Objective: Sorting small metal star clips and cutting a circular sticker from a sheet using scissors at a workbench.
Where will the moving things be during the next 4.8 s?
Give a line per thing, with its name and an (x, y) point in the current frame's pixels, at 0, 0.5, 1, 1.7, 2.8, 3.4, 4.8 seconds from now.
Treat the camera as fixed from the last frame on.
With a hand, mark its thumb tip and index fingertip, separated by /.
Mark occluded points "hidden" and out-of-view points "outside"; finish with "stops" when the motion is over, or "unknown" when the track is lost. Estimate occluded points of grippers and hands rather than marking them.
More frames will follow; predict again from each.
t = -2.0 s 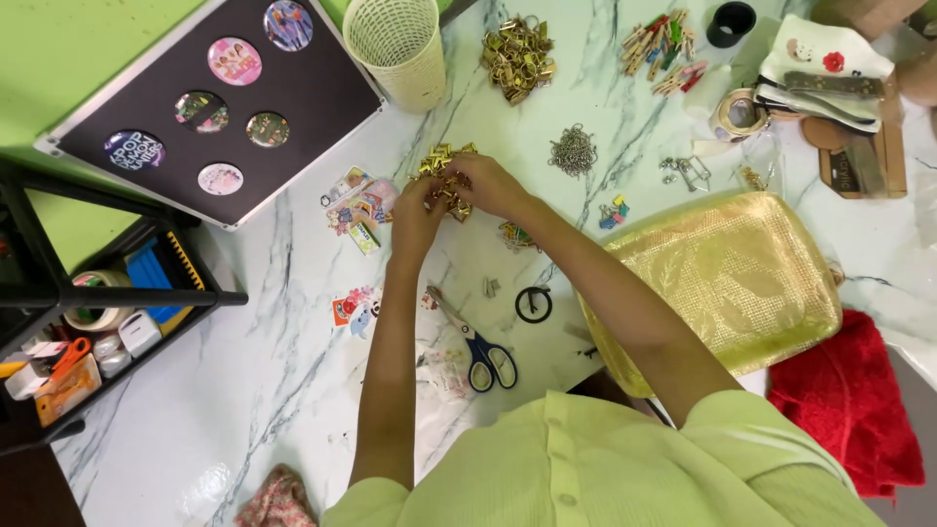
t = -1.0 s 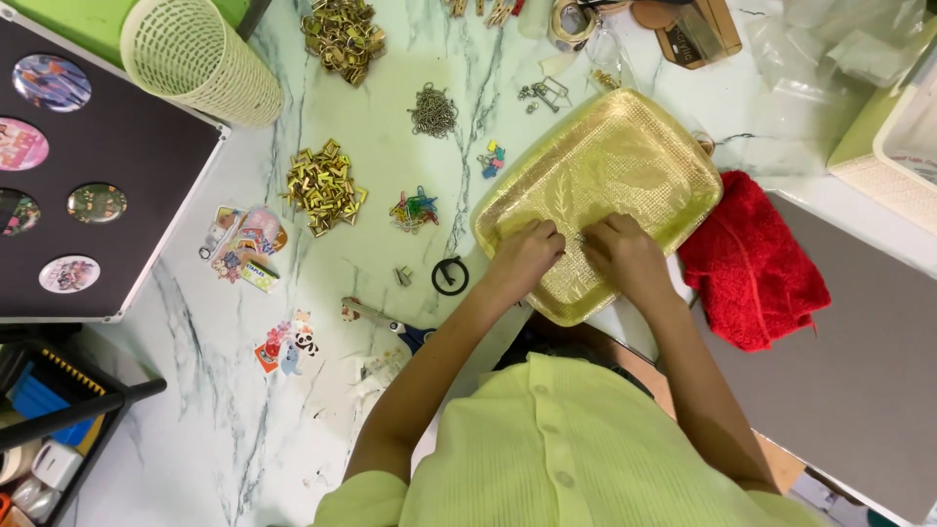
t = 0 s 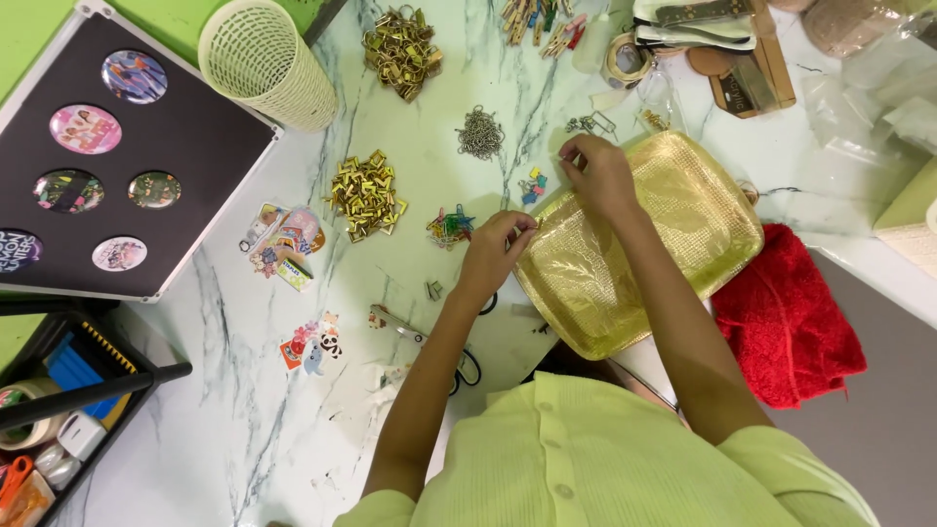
small clear plastic case: (524, 309) (524, 309) (524, 309) (524, 309) (515, 294) (517, 283) (469, 267)
small black plastic piece: (542, 328) (542, 328) (542, 328) (542, 328) (542, 328) (533, 296) (487, 272)
dark metal paper clip: (562, 160) (586, 147) (559, 151) stops
left hand: (532, 231)/(531, 224) (513, 223)/(511, 215) (460, 212)/(459, 202) (422, 280)/(414, 260) (502, 310)/(503, 287) (513, 297)/(507, 283) (461, 282)/(450, 269)
right hand: (563, 165)/(565, 155) (574, 151)/(580, 141) (487, 217)/(481, 197) (463, 289)/(445, 270) (520, 304)/(491, 282) (542, 298)/(539, 287) (481, 287)/(469, 259)

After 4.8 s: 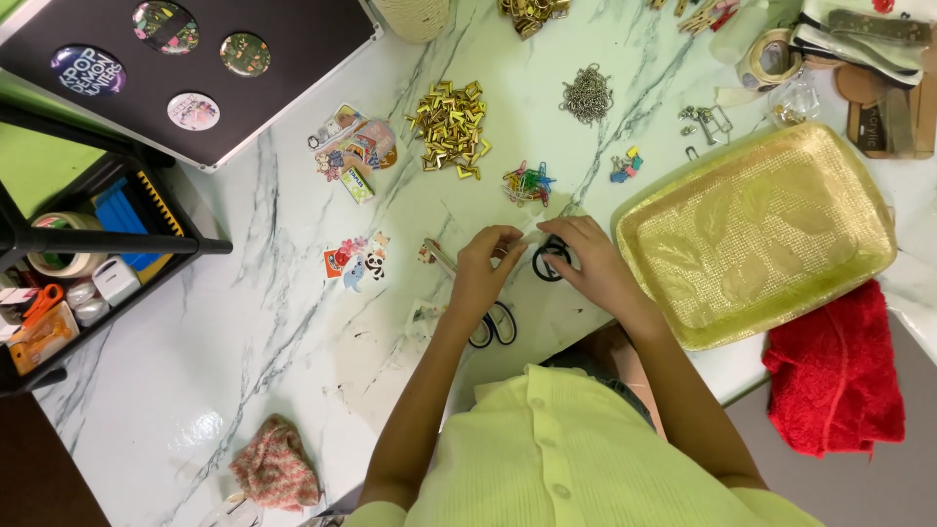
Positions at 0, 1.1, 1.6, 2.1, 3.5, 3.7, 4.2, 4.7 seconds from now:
small clear plastic case: (530, 237) (291, 310) (76, 282) outside hidden hidden hidden hidden
small black plastic piece: (556, 246) (595, 203) stops
left hand: (523, 247)/(516, 232) (292, 314)/(276, 304) (92, 290)/(62, 284) outside (27, 272)/(9, 264) (49, 280)/(29, 270) (266, 300)/(240, 276) (432, 279)/(422, 252)
right hand: (543, 259)/(542, 227) (300, 305)/(290, 295) (91, 279)/(79, 270) (2, 298)/outside (7, 242)/outside (28, 266)/(6, 263) (271, 291)/(247, 273) (455, 263)/(443, 239)

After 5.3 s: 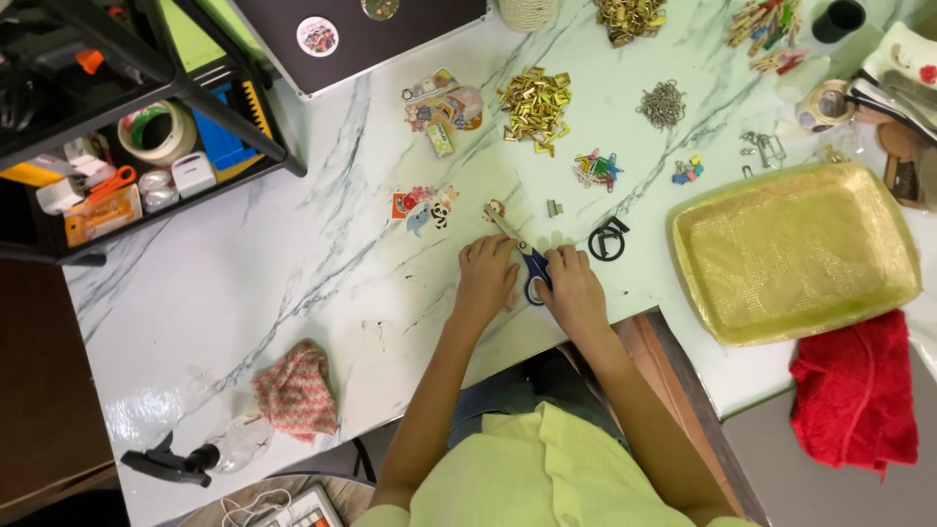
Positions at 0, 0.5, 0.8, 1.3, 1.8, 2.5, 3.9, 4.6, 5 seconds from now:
blue-handled scissors: (529, 256) (552, 258) (552, 258) (563, 255) (559, 250) (553, 235) (570, 228) (571, 234) (571, 240)
small brown and cream cartoon sticker: (495, 211) (495, 211) hidden hidden hidden hidden (521, 205) (530, 219) (539, 211)
small strip of staples: (553, 208) (575, 208) (582, 184) (620, 176) stops
left hand: (518, 270)/(517, 241) (528, 244)/(528, 224) (545, 233)/(551, 213) (537, 230)/(557, 205) (506, 227)/(523, 188) (516, 219)/(520, 196) (515, 225)/(521, 186) (522, 232)/(529, 214) (543, 221)/(536, 200)
right hand: (538, 284)/(547, 256) (571, 234)/(572, 215) (573, 205)/(569, 190) (572, 261)/(580, 239) (563, 266)/(576, 250) (558, 247)/(565, 227) (572, 238)/(584, 219) (585, 255)/(589, 236) (580, 266)/(592, 250)

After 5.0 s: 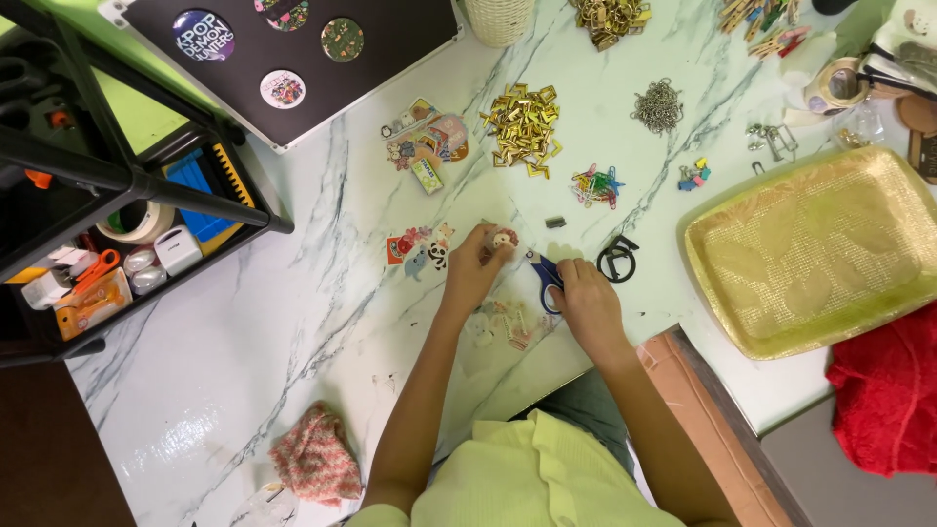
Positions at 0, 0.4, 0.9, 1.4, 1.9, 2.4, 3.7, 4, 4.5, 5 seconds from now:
blue-handled scissors: (540, 265) (541, 253) (523, 279) (511, 299) (541, 284) (549, 277) (561, 237) stops
small brown and cream cartoon sticker: (504, 240) (483, 230) (474, 230) (477, 234) (490, 247) stops
clear sheet of pastel stickers: (507, 325) (507, 325) (507, 325) (507, 325) (507, 325) (499, 302) (474, 293) (473, 299) (483, 293) (482, 293)
left hand: (510, 250)/(500, 229) (484, 231)/(484, 227) (475, 236)/(470, 226) (479, 244)/(477, 236) (488, 261)/(488, 253) (512, 323)/(508, 284) (486, 329)/(477, 291) (484, 322)/(477, 293) (466, 317)/(457, 289) (491, 322)/(479, 279)
right hand: (553, 290)/(561, 273) (553, 285)/(565, 275) (541, 302)/(547, 288) (531, 324)/(529, 303) (544, 318)/(542, 291) (543, 315)/(549, 284) (499, 315)/(490, 290) (494, 327)/(481, 285) (507, 316)/(499, 272) (502, 307)/(495, 271)

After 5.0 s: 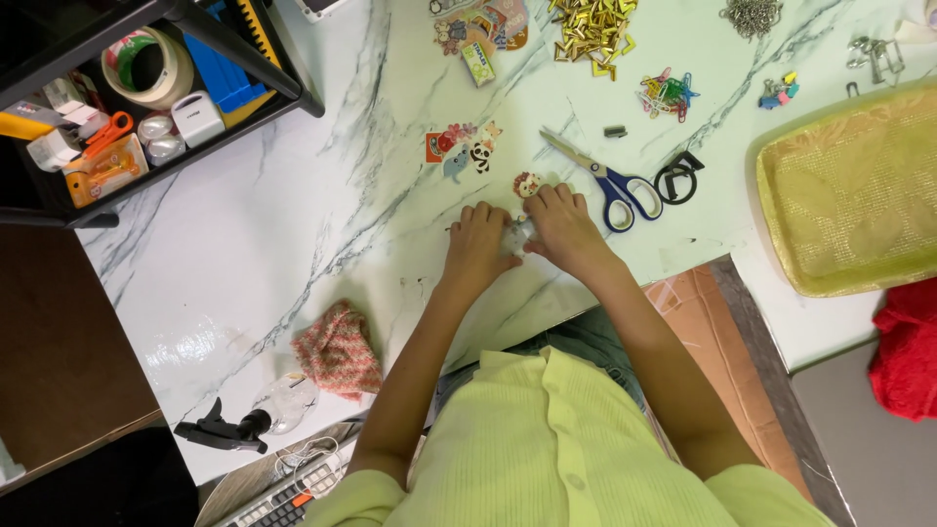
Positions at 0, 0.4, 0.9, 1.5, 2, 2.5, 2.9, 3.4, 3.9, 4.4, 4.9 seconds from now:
blue-handled scissors: (605, 177) (605, 177) (605, 177) (605, 177) (605, 177) (603, 184) (600, 191) (590, 205) (567, 234) (556, 248) (558, 238)
white square sticker with round green design: hidden hidden (527, 218) (521, 212) (533, 218) (530, 199) (531, 194) (540, 187) (530, 186) (525, 177) (537, 184)
clear sheet of pastel stickers: (517, 236) (519, 235) (570, 259) stops
left hand: (516, 266)/(507, 219) (516, 255)/(503, 230) (510, 223)/(505, 213) (504, 208)/(506, 203) (533, 224)/(518, 201) (516, 196)/(523, 187) (514, 192)/(517, 176) (527, 194)/(528, 176) (509, 181)/(513, 167) (506, 185)/(506, 164) (525, 200)/(522, 175)
right hand: (530, 251)/(527, 211) (528, 248)/(526, 220) (547, 231)/(544, 210) (546, 215)/(547, 188) (545, 207)/(548, 201) (616, 207)/(622, 186) (615, 221)/(622, 199) (603, 234)/(615, 227) (567, 274)/(580, 266) (558, 291)/(555, 272) (565, 280)/(551, 261)

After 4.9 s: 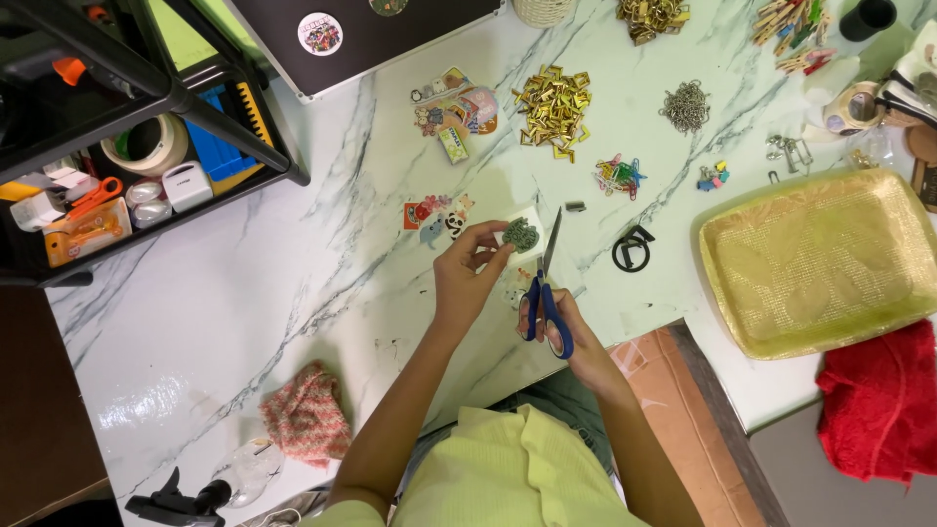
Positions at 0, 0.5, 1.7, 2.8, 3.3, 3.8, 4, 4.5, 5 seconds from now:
blue-handled scissors: (540, 284) (539, 284) (548, 281) (568, 271) (561, 276) (542, 282) stops
white square sticker with round green design: (521, 234) (524, 233) (528, 248) (532, 262) (517, 238) (522, 232) stops
left hand: (509, 249)/(507, 226) (514, 251)/(510, 228) (517, 256)/(510, 235) (516, 265)/(516, 256) (508, 251)/(502, 243) (518, 251)/(506, 221) stops
right hand: (547, 323)/(533, 306) (549, 329)/(536, 313) (561, 329)/(542, 313) (574, 311)/(557, 302) (566, 311)/(551, 299) (553, 321)/(534, 301) (562, 321)/(539, 301) (560, 321)/(541, 306) (553, 324)/(540, 311)

